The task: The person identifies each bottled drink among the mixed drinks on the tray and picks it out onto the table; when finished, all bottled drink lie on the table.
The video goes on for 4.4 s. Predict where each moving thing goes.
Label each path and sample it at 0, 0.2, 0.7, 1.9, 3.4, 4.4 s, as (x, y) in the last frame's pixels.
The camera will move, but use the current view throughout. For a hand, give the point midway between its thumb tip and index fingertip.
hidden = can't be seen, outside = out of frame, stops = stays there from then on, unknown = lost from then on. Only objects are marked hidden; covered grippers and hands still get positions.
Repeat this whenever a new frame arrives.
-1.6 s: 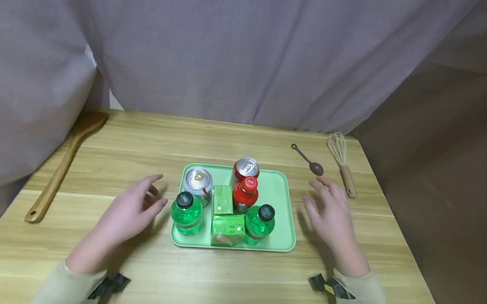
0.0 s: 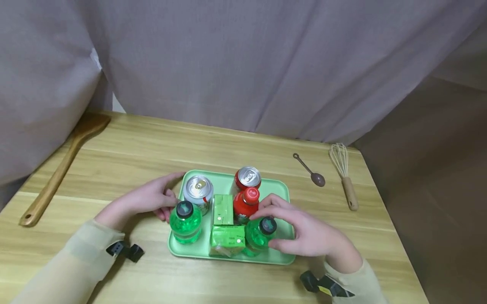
green bottle with black cap: (259, 236) (258, 235) (257, 234) (276, 214) (312, 186) (312, 186)
right hand: (269, 229) (266, 231) (267, 230) (290, 206) (328, 177) (336, 167)

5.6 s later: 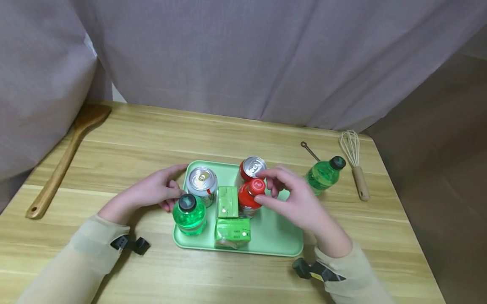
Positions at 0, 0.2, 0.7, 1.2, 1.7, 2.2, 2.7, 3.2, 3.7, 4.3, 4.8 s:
red bottle with red cap: (250, 197) (250, 196) (250, 195) (250, 195) (252, 195) (255, 194) (258, 195) (271, 194) (287, 198) (305, 197) (321, 196)
right hand: (265, 188) (262, 192) (258, 193) (258, 192) (259, 191) (262, 190) (268, 189) (284, 186) (301, 190) (322, 188) (340, 186)

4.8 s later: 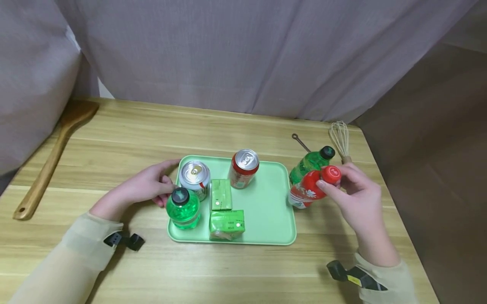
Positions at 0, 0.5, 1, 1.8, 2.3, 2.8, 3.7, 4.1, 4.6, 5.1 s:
red bottle with red cap: (312, 187) (319, 188) (320, 189) (319, 191) (320, 191) (320, 192) (315, 192) stops
right hand: (330, 176) (337, 176) (338, 177) (336, 179) (335, 181) (337, 181) (332, 181) (313, 184) (259, 182) (213, 188)

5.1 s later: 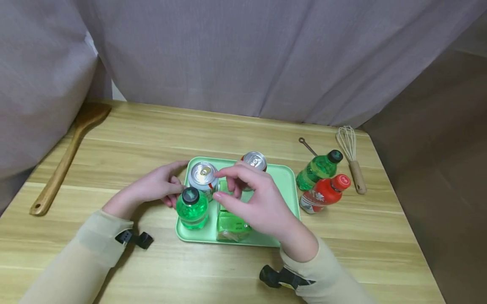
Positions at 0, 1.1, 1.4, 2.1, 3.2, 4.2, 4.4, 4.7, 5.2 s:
green bottle with black cap: (193, 209) (193, 209) (191, 208) (191, 209) (192, 214) (189, 221) (190, 224) (194, 239) (215, 254)
right hand: (222, 188) (195, 202) (195, 203) (194, 204) (195, 209) (193, 218) (193, 224) (197, 239) (217, 258)

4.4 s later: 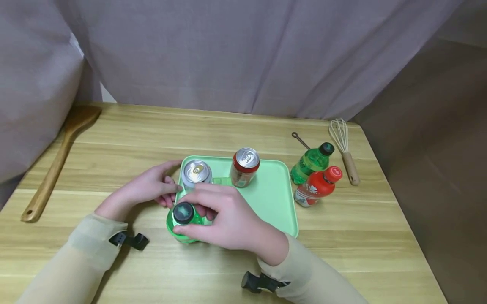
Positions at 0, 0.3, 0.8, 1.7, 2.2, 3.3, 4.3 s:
green bottle with black cap: (185, 223) (188, 239) (209, 254) (283, 262) (319, 249) (331, 221) (326, 216)
right hand: (187, 222) (191, 237) (211, 254) (297, 259) (338, 247) (350, 214) (346, 208)

